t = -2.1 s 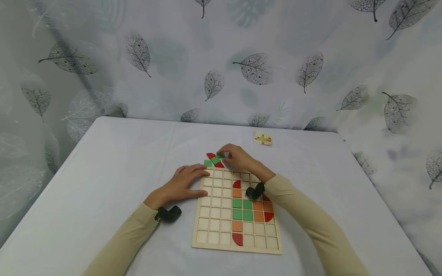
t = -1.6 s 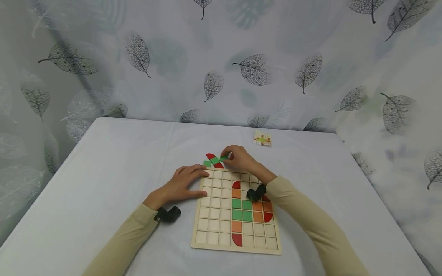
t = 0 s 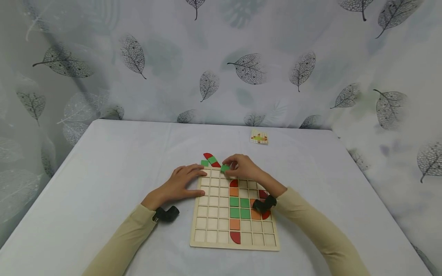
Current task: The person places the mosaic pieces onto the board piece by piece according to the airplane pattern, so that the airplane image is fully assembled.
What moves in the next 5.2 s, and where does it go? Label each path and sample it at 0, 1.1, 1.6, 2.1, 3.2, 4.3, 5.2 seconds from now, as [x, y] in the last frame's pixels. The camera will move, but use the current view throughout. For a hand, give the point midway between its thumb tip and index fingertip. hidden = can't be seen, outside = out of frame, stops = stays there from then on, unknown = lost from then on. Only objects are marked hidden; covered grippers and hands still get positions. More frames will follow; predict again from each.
green square tile: [225, 169] [225, 184] [225, 191] [224, 199] stops
right hand: [226, 170] [225, 185] [225, 192] [225, 202] [223, 196] [220, 172] [217, 162]

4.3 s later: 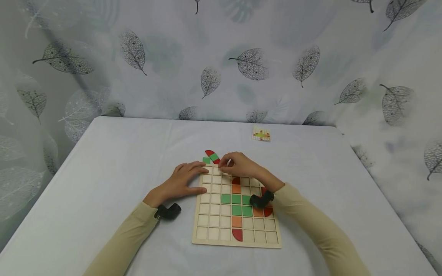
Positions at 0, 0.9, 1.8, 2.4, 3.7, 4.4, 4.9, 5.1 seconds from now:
green square tile: [214, 157] [214, 157] [212, 159] [213, 160] [215, 160] [220, 166] [221, 174] [223, 177]
right hand: [222, 169] [218, 159] [215, 159] [215, 159] [217, 158] [222, 162] [223, 168] [223, 172]

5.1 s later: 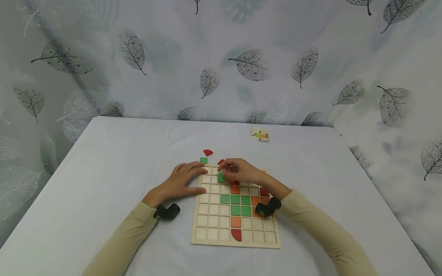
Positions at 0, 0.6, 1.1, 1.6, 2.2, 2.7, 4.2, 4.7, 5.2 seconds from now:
green square tile: [222, 177] [224, 188] [224, 200] [225, 206] stops
right hand: [222, 172] [224, 185] [224, 198] [225, 205] [225, 209] [224, 203] [217, 166] [211, 161] [207, 160]

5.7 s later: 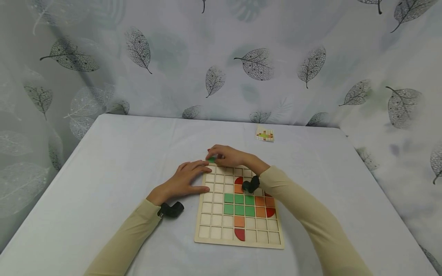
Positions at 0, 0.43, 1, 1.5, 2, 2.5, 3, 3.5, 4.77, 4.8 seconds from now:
green square tile: [212, 160] [216, 161] [217, 159] [219, 159] [220, 162] [219, 169] [218, 180] [217, 190] [218, 208] [218, 208]
right hand: [213, 160] [216, 160] [218, 159] [219, 155] [219, 157] [220, 165] [218, 176] [218, 186] [217, 206] [217, 206]

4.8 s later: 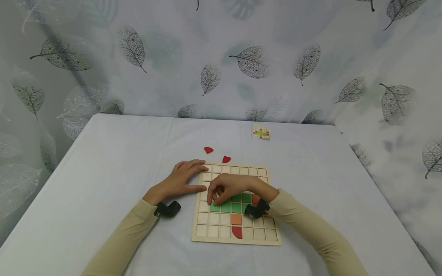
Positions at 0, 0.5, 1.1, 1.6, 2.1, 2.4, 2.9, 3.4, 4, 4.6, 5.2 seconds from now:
right hand: [213, 205] [214, 197] [216, 181] [221, 174] [226, 165] [229, 159] stops

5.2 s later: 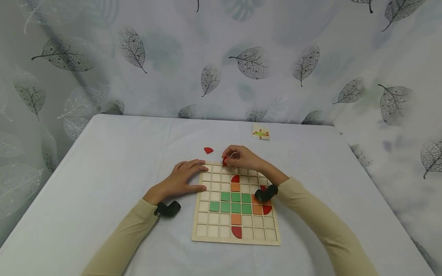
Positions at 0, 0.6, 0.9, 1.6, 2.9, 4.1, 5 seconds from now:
red quarter-circle tile: [225, 162] [222, 173] [220, 178] [216, 189] [215, 198] stops
right hand: [226, 160] [223, 170] [222, 176] [219, 186] [216, 195] [216, 174] [213, 156]

